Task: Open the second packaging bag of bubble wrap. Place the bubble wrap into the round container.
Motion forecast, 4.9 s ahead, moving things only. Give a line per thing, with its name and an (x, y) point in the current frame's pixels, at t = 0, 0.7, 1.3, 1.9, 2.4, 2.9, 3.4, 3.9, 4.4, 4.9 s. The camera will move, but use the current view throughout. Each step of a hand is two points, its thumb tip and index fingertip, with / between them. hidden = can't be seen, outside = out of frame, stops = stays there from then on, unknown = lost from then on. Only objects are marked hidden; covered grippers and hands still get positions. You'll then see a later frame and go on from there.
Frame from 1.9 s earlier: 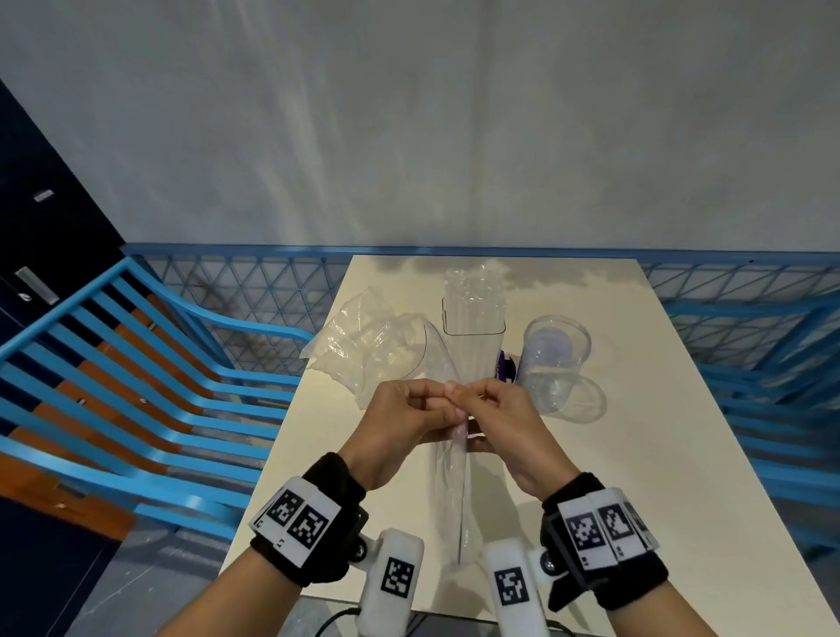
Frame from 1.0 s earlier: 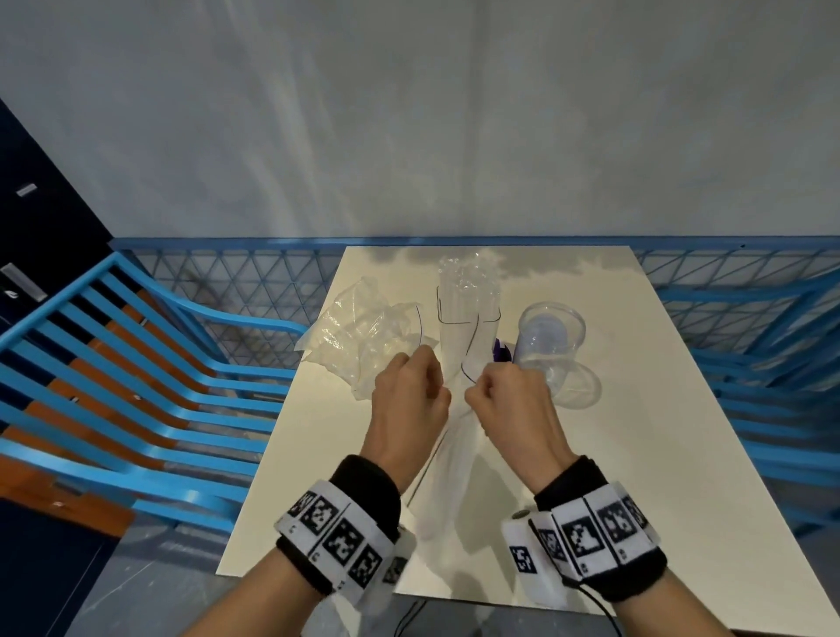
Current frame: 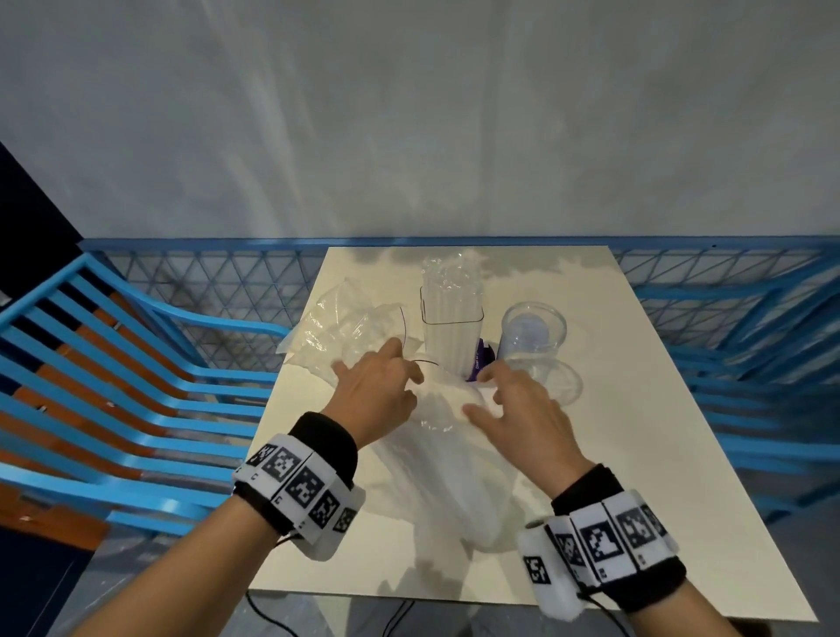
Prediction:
clear zip packaging bag: (449, 453) (460, 413) (443, 433) (462, 450) (461, 446) (467, 432) (435, 465) (433, 460) (437, 414) (492, 395)
left hand: (411, 389)/(422, 376) (424, 422)/(441, 353) (387, 433)/(423, 381) (443, 468)/(453, 405) (447, 427)/(441, 404) (441, 480)/(435, 380) (436, 473)/(418, 404) (421, 470)/(421, 433) (443, 407)/(431, 384) (493, 402)/(470, 369)
right hand: (467, 401)/(476, 382) (514, 390)/(513, 399) (507, 434)/(482, 432) (496, 460)/(475, 456) (502, 440)/(484, 431) (507, 436)/(493, 433) (482, 446)/(451, 432) (480, 424)/(474, 425) (437, 399)/(455, 360) (523, 299)/(527, 304)

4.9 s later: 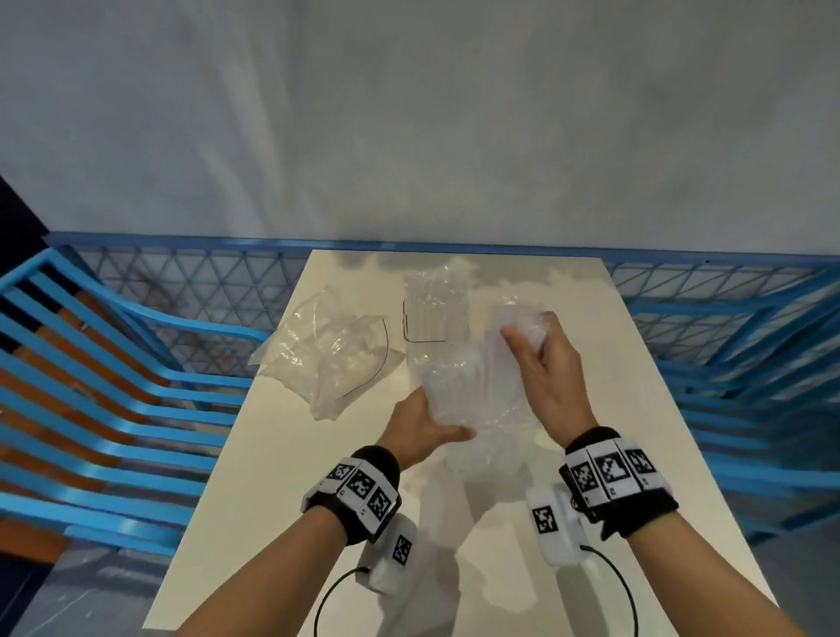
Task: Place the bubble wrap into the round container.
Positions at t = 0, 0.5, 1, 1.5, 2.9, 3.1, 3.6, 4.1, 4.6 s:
clear zip packaging bag: (475, 423) (507, 419) (497, 422) (485, 426) (475, 432) (477, 432) (459, 431) (332, 463) (367, 441)
bundle of clear plastic wrap tubes: (514, 361) (563, 327) (554, 317) (535, 332) (542, 341) stops
single clear plastic tube: hidden hidden hidden hidden hidden hidden hidden (400, 414) (461, 430)
left hand: (475, 432)/(453, 393) (495, 421)/(471, 384) (484, 422)/(458, 382) (474, 424)/(454, 385) (455, 430)/(432, 396) (454, 428)/(433, 393) (441, 441)/(418, 405) (313, 477)/(289, 440) (346, 441)/(327, 414)
right hand: (510, 325)/(515, 330) (556, 287)/(574, 267) (555, 263)/(540, 265) (513, 295)/(513, 294) (530, 291)/(550, 272) (544, 295)/(513, 278) (502, 340)/(476, 335) (446, 441)/(430, 408) (507, 444)/(503, 445)

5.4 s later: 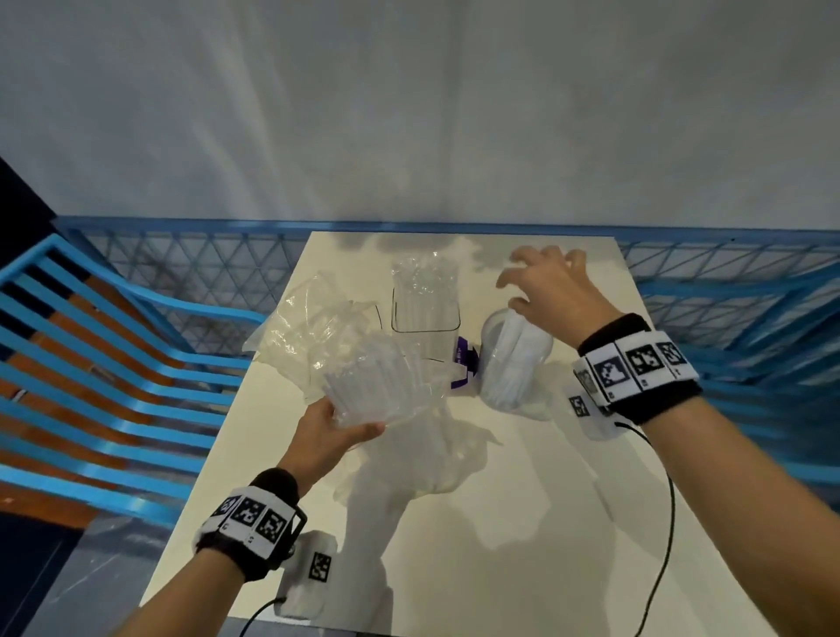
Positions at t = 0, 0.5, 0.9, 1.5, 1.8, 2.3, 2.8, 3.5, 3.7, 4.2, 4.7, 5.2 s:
clear zip packaging bag: (404, 427) (433, 440) (454, 420) (460, 411) (464, 415) (461, 431) (453, 437) (446, 436) (443, 434) (443, 430) (436, 429) (456, 433)
bundle of clear plastic wrap tubes: hidden hidden (473, 355) (481, 346) (525, 301) (589, 253) (526, 330) (519, 327) hidden hidden hidden hidden
left hand: (384, 426)/(369, 395) (423, 433)/(415, 403) (437, 420)/(422, 388) (454, 414)/(436, 370) (450, 414)/(434, 374) (433, 428)/(418, 392) (433, 435)/(410, 398) (424, 430)/(407, 398) (422, 429)/(404, 401) (421, 425)/(407, 396) (421, 427)/(412, 398) (438, 421)/(428, 390)
right hand: (517, 295)/(504, 284) (422, 407)/(438, 368) (461, 323)/(470, 328) (456, 316)/(475, 319) (539, 224)/(543, 234) (619, 169)/(623, 177) (516, 284)/(543, 265) (495, 326)/(546, 256) (473, 296)/(502, 233) (502, 260)/(523, 242) (422, 393)/(433, 365) (515, 274)/(521, 274)

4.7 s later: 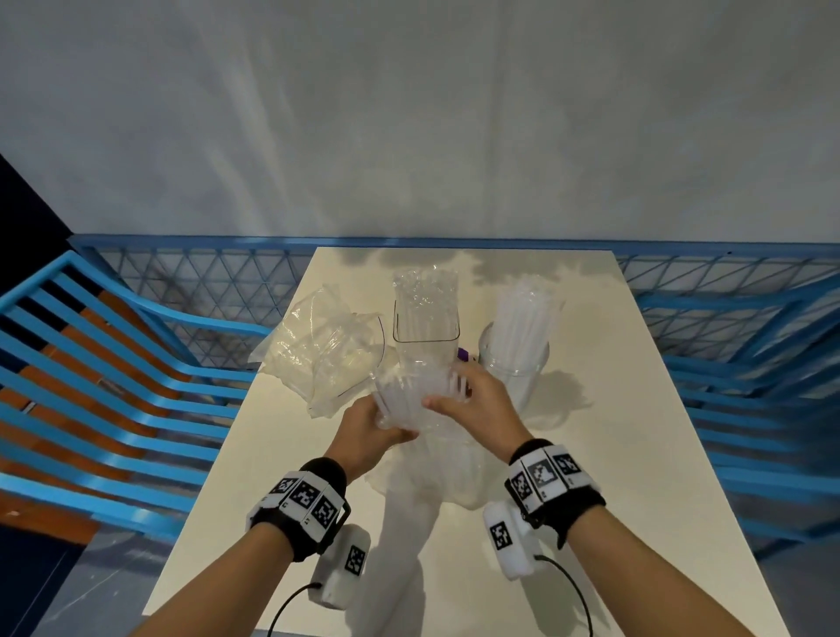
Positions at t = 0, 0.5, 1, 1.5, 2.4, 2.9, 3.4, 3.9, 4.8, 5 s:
clear zip packaging bag: (436, 436) (455, 442) (461, 444) (449, 446) (449, 443) (457, 433) (454, 432) (461, 435) (451, 436) (448, 437)
bundle of clear plastic wrap tubes: hidden (508, 344) (566, 255) (519, 331) hidden hidden hidden hidden hidden hidden
bundle of clear plastic wrap tubes: hidden hidden hidden hidden hidden hidden (469, 381) (554, 283) (521, 346) hidden
thin bundle of clear plastic wrap tubes: hidden hidden hidden hidden hidden hidden (420, 397) (410, 406) stops
left hand: (421, 434)/(413, 406) (438, 428)/(429, 398) (432, 430)/(423, 398) (425, 432)/(414, 403) (425, 428)/(420, 404) (429, 416)/(420, 393) (442, 426)/(440, 403) (430, 428)/(432, 404) (421, 428)/(422, 403) (421, 424)/(421, 402)
right hand: (422, 400)/(433, 373) (510, 284)/(515, 284) (604, 128)/(611, 139) (509, 288)/(519, 293) (431, 382)/(451, 331) (499, 338)/(494, 327) (438, 385)/(451, 371) (588, 198)/(581, 208) (500, 287)/(530, 265) (540, 255)/(542, 238)

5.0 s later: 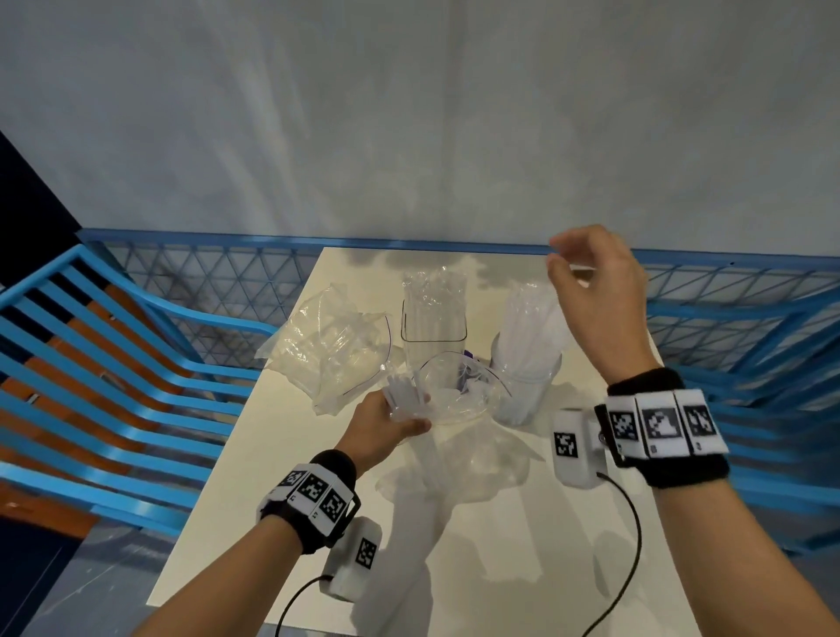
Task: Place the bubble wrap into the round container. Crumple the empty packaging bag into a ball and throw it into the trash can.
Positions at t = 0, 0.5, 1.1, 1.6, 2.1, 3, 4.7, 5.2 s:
clear zip packaging bag: (457, 433) (456, 452) (435, 438) (401, 461) (401, 461) (401, 461) hidden (212, 382)
thin bundle of clear plastic wrap tubes: (409, 407) (432, 397) (509, 317) (555, 288) (534, 337) hidden hidden hidden
left hand: (428, 421)/(429, 400) (447, 436)/(443, 407) (402, 419)/(399, 386) (339, 433)/(334, 390) unknown
right hand: (552, 257)/(554, 241) (406, 405)/(421, 386) (539, 250)/(514, 272) (561, 225)/(547, 242) unknown

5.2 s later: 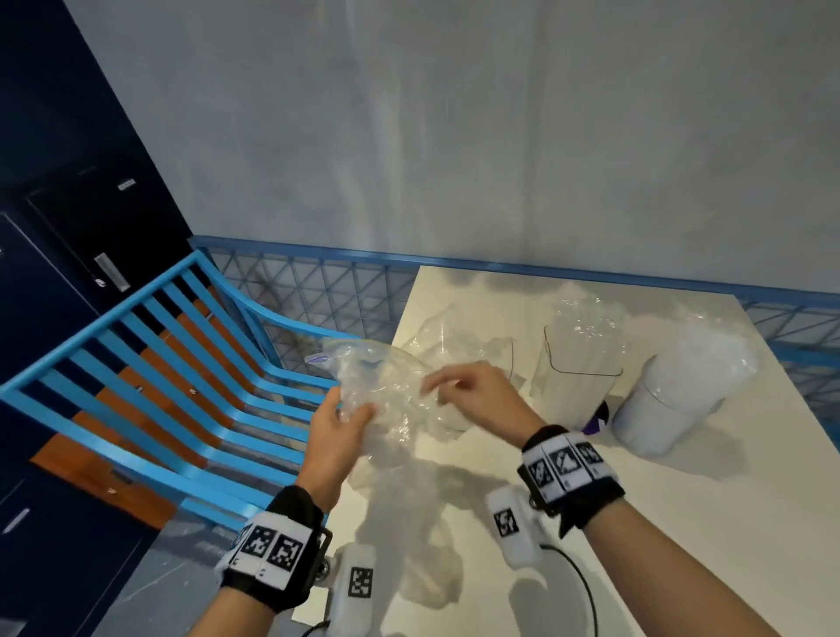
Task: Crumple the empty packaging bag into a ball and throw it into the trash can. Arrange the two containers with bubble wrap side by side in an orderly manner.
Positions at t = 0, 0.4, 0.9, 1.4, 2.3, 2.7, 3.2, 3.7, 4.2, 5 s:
clear zip packaging bag: (387, 401) (311, 439) (367, 399) (426, 445) (540, 444) outside outside outside outside hidden
crumpled empty clear plastic bag: (457, 352) (439, 370) (454, 375) (436, 438) (547, 430) outside outside outside outside hidden
left hand: (373, 403)/(371, 391) (313, 421)/(300, 403) (421, 487)/(363, 361) (392, 439)/(385, 449) (535, 399)/(568, 418) outside unknown
right hand: (442, 391)/(424, 386) (447, 376)/(454, 381) (397, 396)/(409, 371) (461, 381)/(459, 357) (541, 431)/(580, 426) outside unknown

